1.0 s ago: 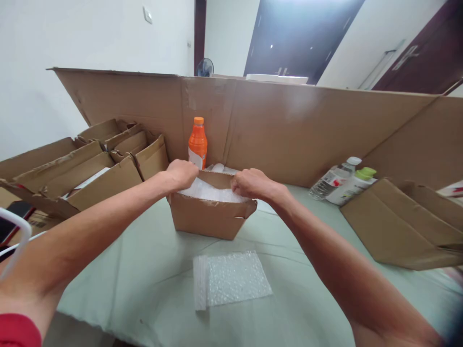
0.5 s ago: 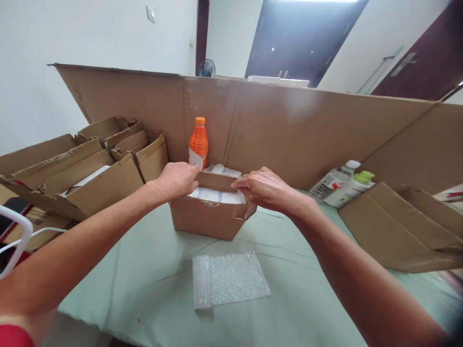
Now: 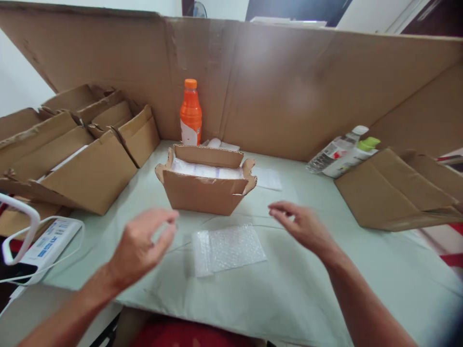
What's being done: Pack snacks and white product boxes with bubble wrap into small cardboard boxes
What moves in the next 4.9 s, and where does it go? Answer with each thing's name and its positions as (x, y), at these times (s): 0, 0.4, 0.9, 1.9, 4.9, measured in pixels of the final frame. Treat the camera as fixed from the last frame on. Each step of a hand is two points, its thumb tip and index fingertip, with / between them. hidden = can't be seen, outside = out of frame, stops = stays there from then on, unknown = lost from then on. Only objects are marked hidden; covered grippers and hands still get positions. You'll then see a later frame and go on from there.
clear bubble wrap pouch: (228, 249) (224, 253) (268, 232) (256, 162) (245, 167)
left hand: (176, 221)/(181, 215) (199, 250)/(197, 227) (223, 260)/(224, 231) (185, 237)/(186, 225) (116, 239)/(123, 218)
right hand: (267, 209)/(263, 210) (248, 239)/(246, 241) (269, 227)/(263, 225) (251, 183)/(249, 173) unknown

